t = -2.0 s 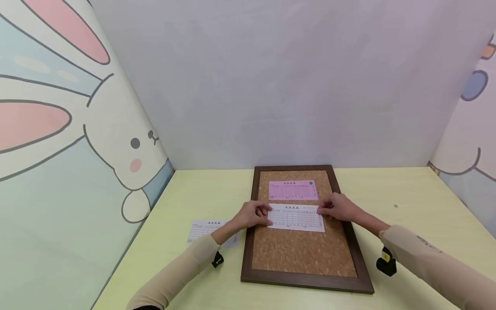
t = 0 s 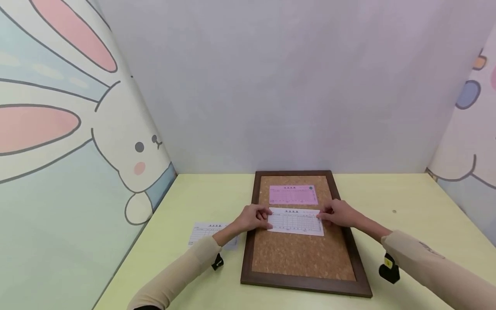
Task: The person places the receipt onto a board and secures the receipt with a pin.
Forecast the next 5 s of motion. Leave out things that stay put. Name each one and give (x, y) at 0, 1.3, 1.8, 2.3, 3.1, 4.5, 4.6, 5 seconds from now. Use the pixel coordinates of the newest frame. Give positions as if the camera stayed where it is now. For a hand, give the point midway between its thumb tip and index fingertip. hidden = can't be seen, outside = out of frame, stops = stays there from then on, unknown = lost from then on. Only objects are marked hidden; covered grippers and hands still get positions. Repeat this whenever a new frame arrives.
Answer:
right hand: (322, 221) (366, 222) (368, 224) (368, 224) (366, 226) (367, 226) (366, 225) (378, 217)

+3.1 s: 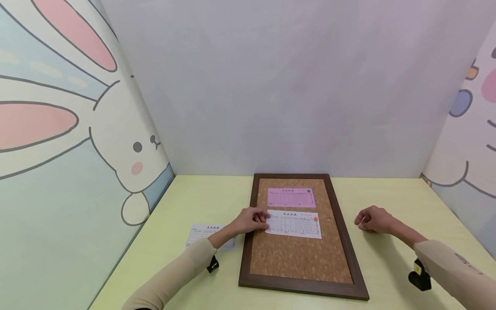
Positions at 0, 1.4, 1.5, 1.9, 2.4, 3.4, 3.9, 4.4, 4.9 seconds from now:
right hand: (363, 229) (364, 229) (364, 229) (375, 220) (375, 220) (321, 219) (317, 222) (318, 221) (321, 220)

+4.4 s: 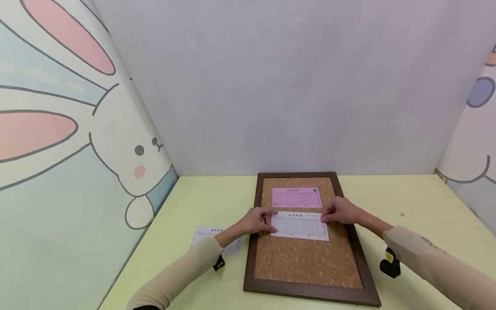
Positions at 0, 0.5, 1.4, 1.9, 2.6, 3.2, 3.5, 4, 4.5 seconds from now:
left hand: (278, 224) (278, 224) (278, 224) (278, 224) (278, 223) (257, 221) (225, 225) (198, 233) (198, 237)
right hand: (325, 223) (328, 222) (322, 222) (323, 221) (324, 220) (328, 225) (329, 234) (327, 231) (336, 231)

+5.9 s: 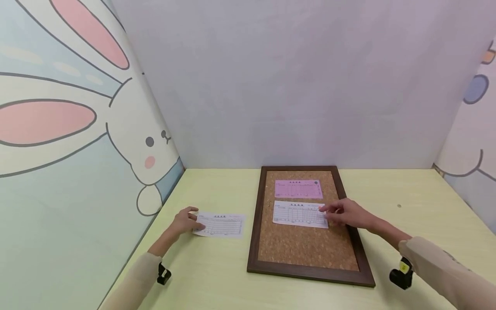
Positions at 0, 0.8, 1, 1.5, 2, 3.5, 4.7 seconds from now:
white paper receipt: (219, 226) (226, 233) (226, 233) (225, 232) (222, 233) (251, 217) (303, 239)
left hand: (199, 222) (209, 232) (210, 232) (209, 230) (200, 229) (231, 221) (279, 235)
right hand: (325, 217) (310, 218) (310, 219) (308, 218) (300, 215) (276, 215) (330, 235)

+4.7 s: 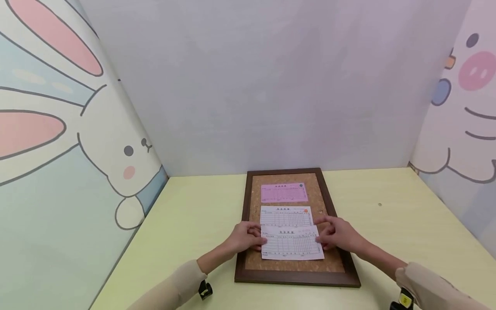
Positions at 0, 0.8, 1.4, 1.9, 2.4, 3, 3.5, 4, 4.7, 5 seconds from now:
small gray thumbtack: (380, 204) (380, 204) (380, 204) hidden hidden (376, 205) (342, 206) (309, 235) (306, 246) (306, 244)
left hand: (267, 241) (264, 249) (266, 252) stops
right hand: (317, 237) (315, 247) (323, 236) (370, 198) unknown

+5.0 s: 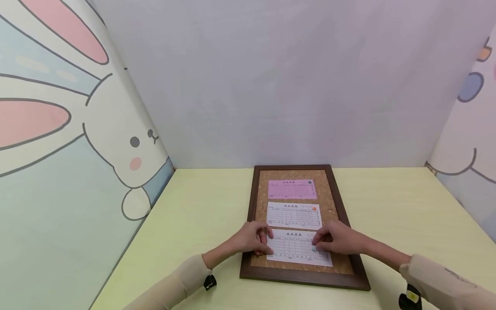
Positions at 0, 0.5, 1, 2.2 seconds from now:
small gray thumbtack: (315, 246) (318, 239) (323, 233) (321, 237)
right hand: (315, 250) (320, 242) (326, 236) (324, 240)

